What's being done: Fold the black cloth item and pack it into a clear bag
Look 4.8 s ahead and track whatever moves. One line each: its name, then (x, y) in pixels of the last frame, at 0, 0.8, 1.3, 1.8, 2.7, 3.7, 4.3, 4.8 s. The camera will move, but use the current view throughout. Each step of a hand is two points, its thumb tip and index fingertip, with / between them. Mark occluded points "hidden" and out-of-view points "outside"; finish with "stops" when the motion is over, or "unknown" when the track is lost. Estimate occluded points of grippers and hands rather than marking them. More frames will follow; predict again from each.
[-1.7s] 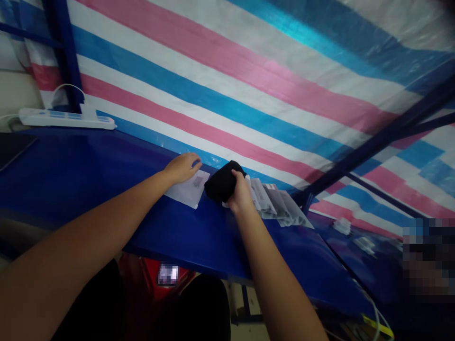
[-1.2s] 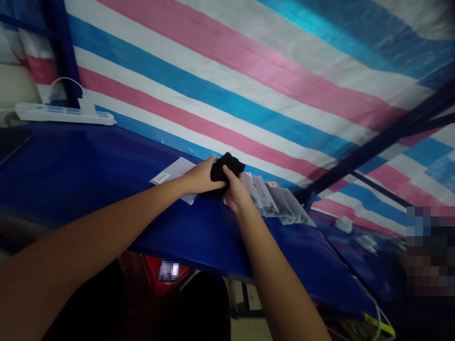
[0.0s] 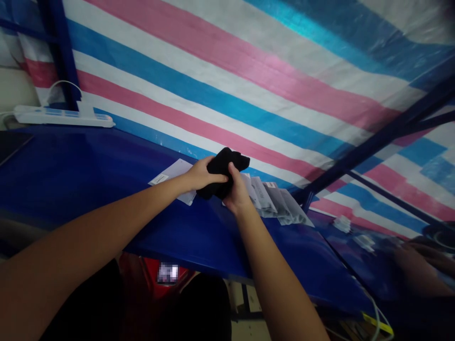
black cloth item: (223, 170) (223, 171) (230, 176) (229, 178) (215, 182) (212, 189) stops
clear plastic bag with label: (176, 177) (176, 177) (176, 177) (176, 177) (178, 174) (189, 158) (199, 166) (215, 169)
left hand: (227, 179)/(224, 164) (227, 182)/(224, 161) (225, 176)/(224, 159) (223, 176)/(224, 162) (203, 177)/(203, 176) (210, 161)/(213, 159) (217, 172)/(226, 172) (204, 180)/(203, 179)
right hand: (229, 162)/(216, 162) (221, 167)/(215, 165) (234, 166)/(228, 169) (233, 167)/(226, 169) (219, 171)/(217, 172) (212, 176)/(208, 174) (211, 176)/(207, 173) (213, 174)/(213, 173)

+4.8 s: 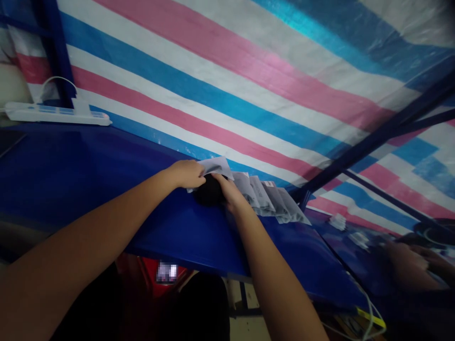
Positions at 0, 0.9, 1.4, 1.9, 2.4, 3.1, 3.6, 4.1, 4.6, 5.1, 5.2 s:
black cloth item: (210, 190) (225, 182) hidden hidden hidden (228, 171) (233, 169) (231, 170) (215, 178) (208, 175) (210, 180)
clear plastic bag with label: (214, 169) (224, 168) (225, 173) (223, 170) (229, 173) (230, 173) (235, 170) (234, 171) (218, 177) (211, 174) (211, 179)
left hand: (203, 179)/(202, 178) (215, 185)/(209, 192) (228, 198)/(221, 200) (226, 193)/(225, 192) (223, 167)/(216, 151) (223, 165)/(222, 167) (226, 179)/(220, 190) (231, 187)/(221, 199) (217, 167)/(216, 164) (216, 170)/(212, 156) (219, 173)/(215, 159)
right hand: (212, 173)/(212, 172) (233, 167)/(232, 166) unknown

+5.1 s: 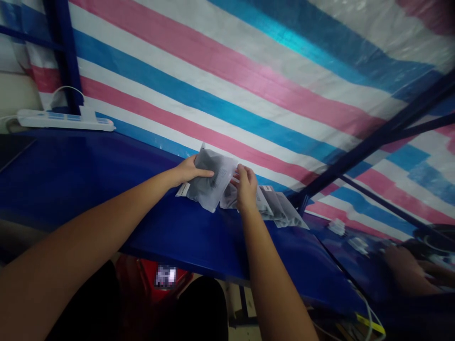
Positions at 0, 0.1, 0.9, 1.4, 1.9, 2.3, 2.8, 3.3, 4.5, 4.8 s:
black cloth item: (207, 179) (208, 184) (200, 176) (190, 180) (195, 172) hidden hidden hidden (200, 182) (190, 208)
clear plastic bag with label: (209, 178) (210, 183) (201, 176) (191, 180) (195, 171) (210, 172) (211, 172) (209, 171) (200, 190) (193, 202)
left hand: (215, 174)/(211, 161) (217, 177)/(214, 163) (200, 153)/(190, 155) (192, 155)/(177, 150) (215, 196)/(219, 192) (211, 189)/(213, 183) (209, 181)/(210, 182) (214, 183)/(213, 183) (206, 223)/(208, 222) (217, 221)/(210, 218)
right hand: (238, 166)/(235, 168) (233, 166)/(228, 169) (219, 174)/(217, 179) (203, 186)/(209, 192) (211, 184)/(213, 186) (213, 181)/(215, 181) (212, 180)/(211, 185) (214, 181)/(217, 185) (225, 177)/(223, 187) (224, 177)/(222, 186)

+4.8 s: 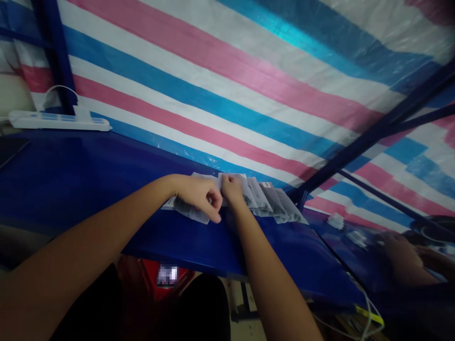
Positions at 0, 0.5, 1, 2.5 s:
black cloth item: (189, 207) (192, 201) (192, 201) (173, 179)
clear plastic bag with label: (192, 201) (196, 201) (196, 200) (176, 182)
left hand: (216, 219)/(210, 216) (213, 189)/(211, 185) (214, 187)/(212, 180) (207, 171)/(207, 171)

